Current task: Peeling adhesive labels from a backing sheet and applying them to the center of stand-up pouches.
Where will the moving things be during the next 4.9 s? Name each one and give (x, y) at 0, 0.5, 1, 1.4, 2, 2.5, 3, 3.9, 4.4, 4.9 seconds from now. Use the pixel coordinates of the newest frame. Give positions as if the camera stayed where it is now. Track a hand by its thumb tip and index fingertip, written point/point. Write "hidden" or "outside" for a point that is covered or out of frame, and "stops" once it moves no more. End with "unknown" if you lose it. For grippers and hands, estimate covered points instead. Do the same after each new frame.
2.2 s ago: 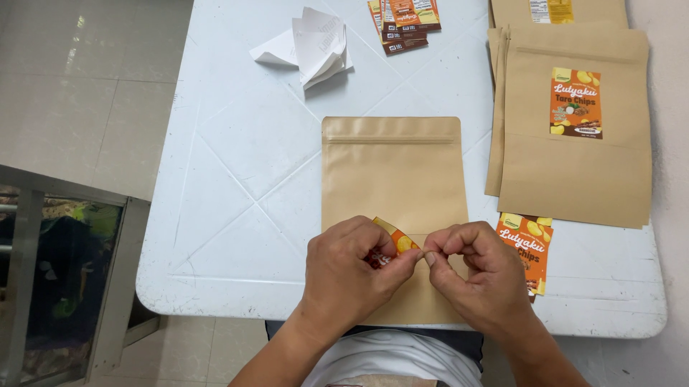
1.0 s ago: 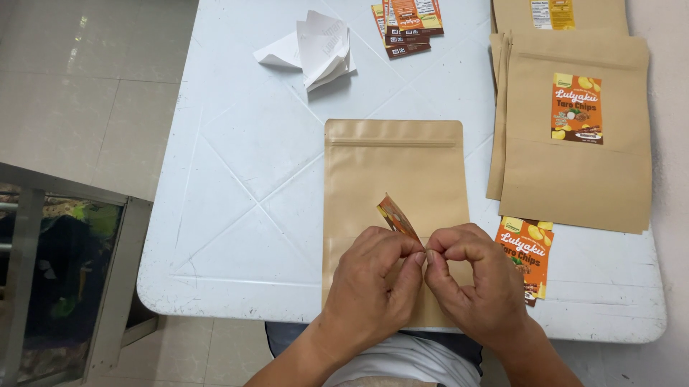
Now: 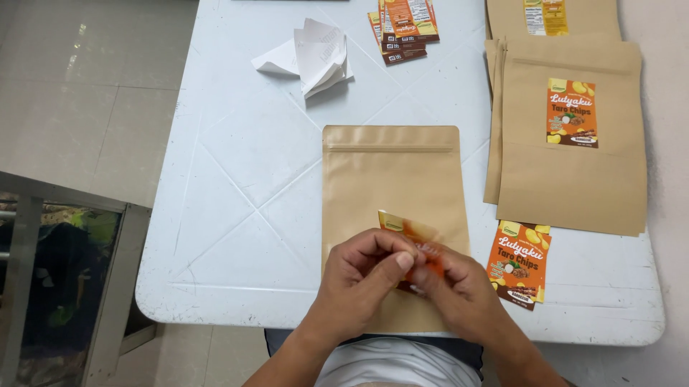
orange taro chips label: (411, 247) (410, 218) (399, 200) stops
left hand: (403, 253)/(402, 253) (405, 215)/(398, 190) (389, 206)/(368, 165) (390, 219)/(373, 187) (389, 218)/(380, 197) stops
right hand: (417, 272)/(398, 256) (419, 222)/(409, 222) (407, 213)/(423, 212) (404, 217)/(426, 213) (413, 215)/(425, 215) (413, 215)/(425, 217) (414, 217)/(426, 218) (414, 217)/(425, 219) (398, 206)/(428, 200) (403, 160)/(431, 166)

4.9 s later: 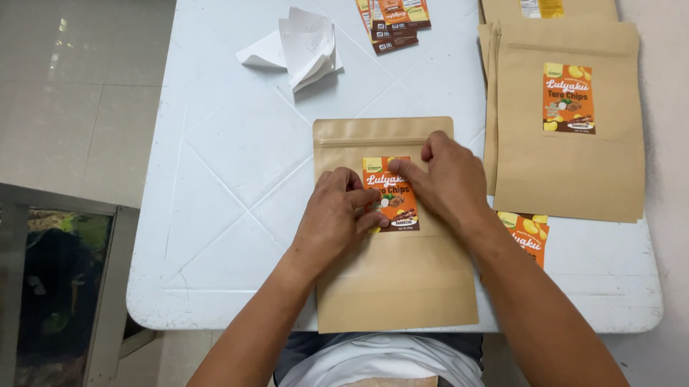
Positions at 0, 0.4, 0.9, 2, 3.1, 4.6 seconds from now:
orange taro chips label: (391, 193) (392, 193) (401, 187) (385, 194) (572, 117) (586, 101)
kraft paper stand-up pouch: (391, 221) (391, 221) (391, 221) (391, 221) (640, 57) (587, 123)
white label backing sheet: hidden hidden (377, 176) (283, 258) (247, 243) (312, 46)
orange taro chips label: (525, 239) (525, 239) (525, 239) (525, 239) (525, 239) (523, 253)
left hand: (384, 217)/(379, 196) (356, 191)/(356, 157) (387, 181)/(354, 124) (274, 258)/(247, 209) (246, 249)/(219, 230) (363, 277)/(368, 262)
right hand: (397, 155)/(426, 160) (402, 157)/(403, 160) (400, 162)/(394, 158) (368, 259)/(376, 208) outside (507, 317)/(537, 244)

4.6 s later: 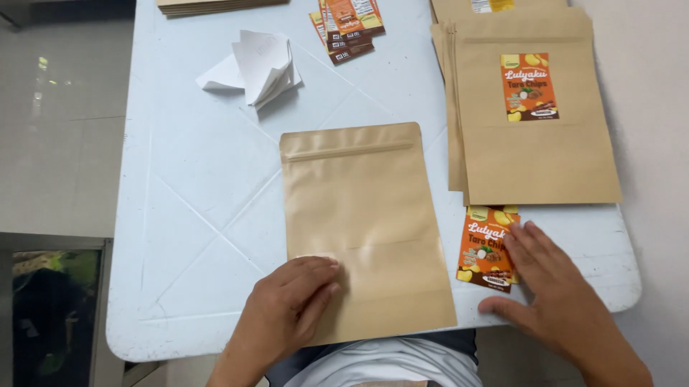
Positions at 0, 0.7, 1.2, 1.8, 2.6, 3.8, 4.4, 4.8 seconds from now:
orange taro chips label: (489, 246) (421, 312) (357, 290) (353, 296) (348, 281) (347, 282) (349, 277) (350, 275)
left hand: (332, 288)/(336, 272) (426, 307)/(418, 285) (388, 269)/(378, 272) (392, 270)/(356, 288) (388, 267)/(356, 286) (393, 270)/(356, 290) (389, 267)/(354, 287) (392, 268)/(360, 285)
right hand: (487, 310)/(508, 234) (491, 333)/(464, 301) (404, 280)/(406, 264) (411, 271)/(426, 259) (406, 272)/(418, 268) (410, 273)/(429, 262) (406, 271)/(422, 268) (408, 270)/(428, 259)

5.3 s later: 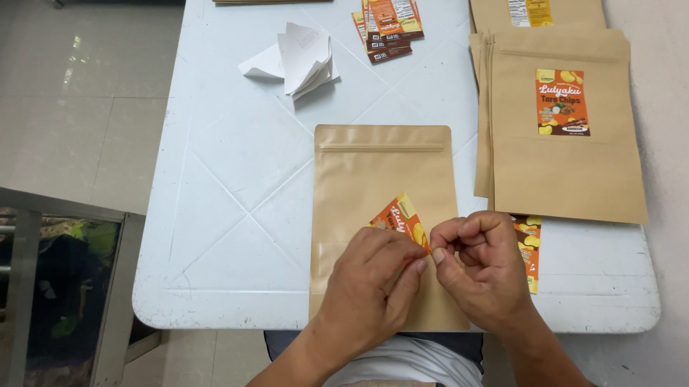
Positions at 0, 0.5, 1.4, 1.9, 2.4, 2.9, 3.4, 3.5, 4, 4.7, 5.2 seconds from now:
orange taro chips label: (399, 225) (397, 227) (397, 227) (398, 225) (411, 223) (414, 239) (399, 246) stops
left hand: (421, 261)/(423, 254) (416, 262)/(419, 262) (411, 262)/(414, 268) (415, 261)/(415, 259) (420, 257)/(425, 249) (430, 272)/(426, 270) (426, 273)/(401, 264) (425, 273)/(399, 264) (425, 271)/(395, 263) (420, 263)/(389, 255) (424, 265)/(402, 250)
right hand: (439, 254)/(466, 239) (432, 258)/(450, 262) (430, 264)/(443, 255) (425, 267)/(439, 258) (434, 270)/(448, 251) (438, 278)/(458, 258) (444, 280)/(461, 260) (440, 278)/(461, 259) (440, 275)/(462, 259) (436, 271)/(459, 255) (441, 269)/(468, 257)

